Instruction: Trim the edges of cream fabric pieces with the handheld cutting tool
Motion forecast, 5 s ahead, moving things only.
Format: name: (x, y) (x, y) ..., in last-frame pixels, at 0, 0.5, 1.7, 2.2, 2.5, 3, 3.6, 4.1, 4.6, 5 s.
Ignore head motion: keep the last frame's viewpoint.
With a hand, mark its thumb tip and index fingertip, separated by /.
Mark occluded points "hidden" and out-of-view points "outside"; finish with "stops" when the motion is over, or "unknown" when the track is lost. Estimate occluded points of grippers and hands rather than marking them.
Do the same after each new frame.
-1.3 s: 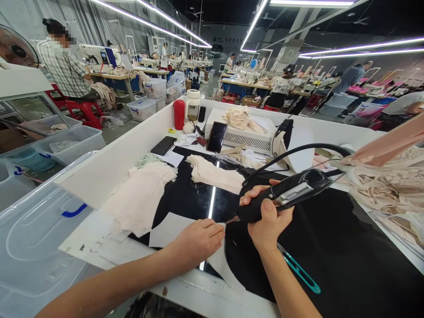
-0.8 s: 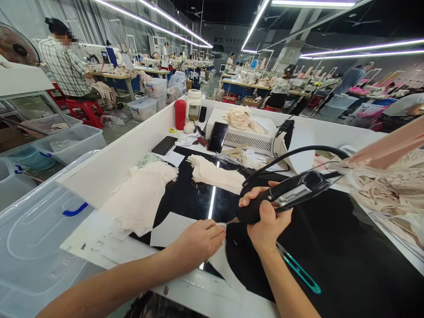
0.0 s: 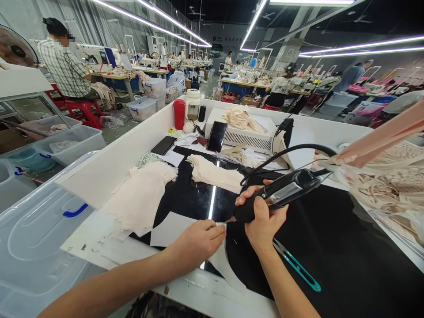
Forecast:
black handheld cutting tool: (277, 194) (272, 194) (295, 205) (309, 219) (314, 228) (293, 220) (289, 218) (293, 219) (301, 226) (296, 224)
cream fabric piece: (191, 234) (190, 234) (189, 228) (185, 222) stops
left hand: (219, 237)/(225, 236) (217, 237)/(225, 234) (209, 227)/(217, 222) (197, 223)/(207, 217) (208, 251)/(217, 247) (215, 257)/(221, 247) (215, 256)/(220, 246) (216, 256)/(220, 246) (216, 257)/(220, 246) (212, 254)/(218, 245)
right hand: (255, 195)/(266, 185) (250, 196)/(260, 186) (264, 210)/(275, 196) (275, 222)/(286, 207) (275, 229)/(288, 212) (259, 222)/(273, 206) (257, 221)/(271, 206) (260, 222)/(273, 206) (263, 227)/(274, 211) (259, 226)/(271, 211)

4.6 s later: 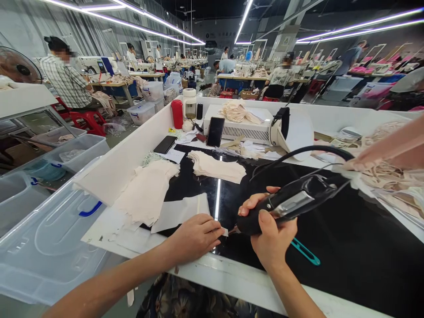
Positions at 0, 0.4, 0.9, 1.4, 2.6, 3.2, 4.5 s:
black handheld cutting tool: (291, 202) (288, 201) (295, 205) (290, 198) (287, 197) (284, 196) (280, 203)
left hand: (220, 242)/(224, 232) (217, 239)/(222, 231) (213, 238)/(219, 230) (216, 240)/(220, 231) stops
right hand: (258, 206)/(268, 193) (255, 207)/(266, 193) (260, 210)/(272, 195) (259, 199)/(272, 186) (255, 198)/(269, 186) (254, 198)/(268, 187) (250, 202)/(263, 192)

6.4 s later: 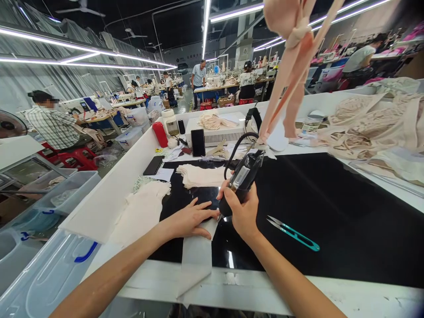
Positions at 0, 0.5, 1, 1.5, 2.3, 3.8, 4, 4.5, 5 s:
black handheld cutting tool: (241, 179) (241, 183) (241, 189) (237, 192) (241, 194) (257, 195) (258, 194) (270, 205) (269, 204)
left hand: (212, 241)/(219, 222) (213, 241)/(219, 223) (213, 240)/(221, 221) (213, 241)/(224, 217) (213, 235)/(213, 223) (190, 224)/(198, 222) (196, 223)/(205, 220) (201, 225)/(210, 223) (202, 227)/(210, 223)
right hand: (224, 187)/(230, 184) (222, 192)/(228, 187) (222, 199)/(227, 187) (218, 203)/(224, 191) (222, 202)/(232, 191) (234, 204)/(243, 190) (235, 204)/(244, 191) (244, 212)/(253, 197) (245, 211)/(253, 196)

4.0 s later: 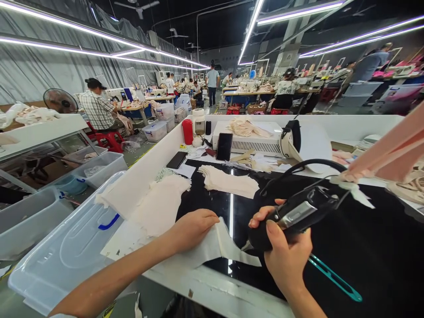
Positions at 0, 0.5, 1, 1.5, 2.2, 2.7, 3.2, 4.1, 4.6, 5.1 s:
black handheld cutting tool: (295, 213) (309, 228) (309, 228) (278, 192) (267, 190) (274, 193) (265, 190) (292, 199) (283, 200) (277, 199)
left hand: (211, 224)/(220, 224) (215, 228)/(224, 228) (216, 230)/(225, 229) (217, 231)/(226, 230) (218, 231)/(228, 232) (218, 231)/(227, 231) (218, 230)/(227, 232) (220, 232)/(228, 232) (222, 243)/(230, 244) (223, 243)/(230, 243)
right hand: (265, 217)/(277, 206) (275, 228)/(287, 215) (277, 228)/(288, 214) (253, 196)/(265, 186) (245, 192)/(257, 184) (250, 194)/(263, 185) (245, 192)/(256, 184) (262, 200)/(275, 190) (258, 203)/(268, 193) (252, 203)/(263, 193)

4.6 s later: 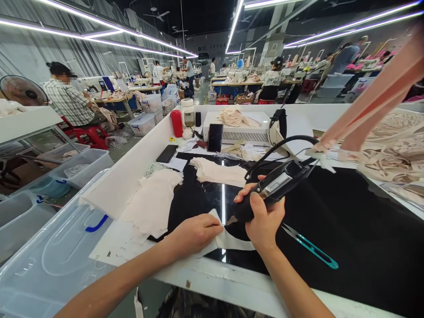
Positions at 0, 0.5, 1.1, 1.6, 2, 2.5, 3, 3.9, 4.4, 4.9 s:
black handheld cutting tool: (273, 186) (262, 186) (274, 192) hidden hidden (308, 201) (293, 197) (288, 196) (328, 184) (406, 190)
cream fabric piece: (212, 237) (211, 237) (212, 237) (207, 228) (208, 227) (209, 227) (208, 227) (206, 227) (217, 243) (221, 235)
left hand: (216, 233)/(224, 232) (217, 233)/(224, 232) (216, 234)/(224, 233) (228, 244)/(234, 244) (225, 245)/(233, 245) (226, 245)/(234, 244) (224, 244)/(232, 244) (227, 247)/(233, 242) (224, 230)/(221, 231) (225, 205)/(230, 197)
right hand: (250, 191)/(259, 181) (244, 192)/(254, 182) (248, 196)/(258, 186) (277, 212)/(289, 198) (277, 211)/(289, 198) (264, 206)/(277, 193) (257, 202)/(268, 189) (255, 198)/(265, 189) (297, 202)/(327, 185) unknown

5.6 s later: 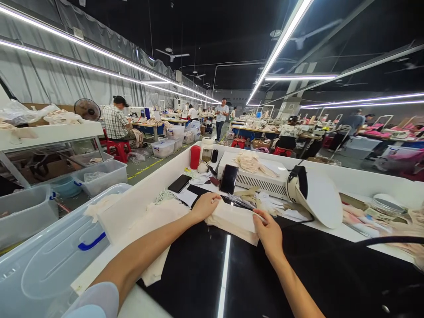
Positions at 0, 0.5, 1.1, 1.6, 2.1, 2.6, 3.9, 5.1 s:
cream fabric piece: hidden hidden (161, 235) (179, 256) (215, 294) (212, 302) (219, 274) (214, 276)
left hand: (216, 202)/(222, 201) (201, 200)/(205, 199) (163, 211)/(162, 216) (182, 232)/(186, 234) (209, 266)/(208, 256) (220, 273)/(212, 278) (221, 317)/(226, 300) outside
right hand: (256, 214)/(253, 212) (252, 221)/(256, 214) (229, 259)/(228, 253) (222, 265)/(220, 249) (217, 288)/(214, 290) outside (265, 269)/(243, 250) outside/(399, 292)

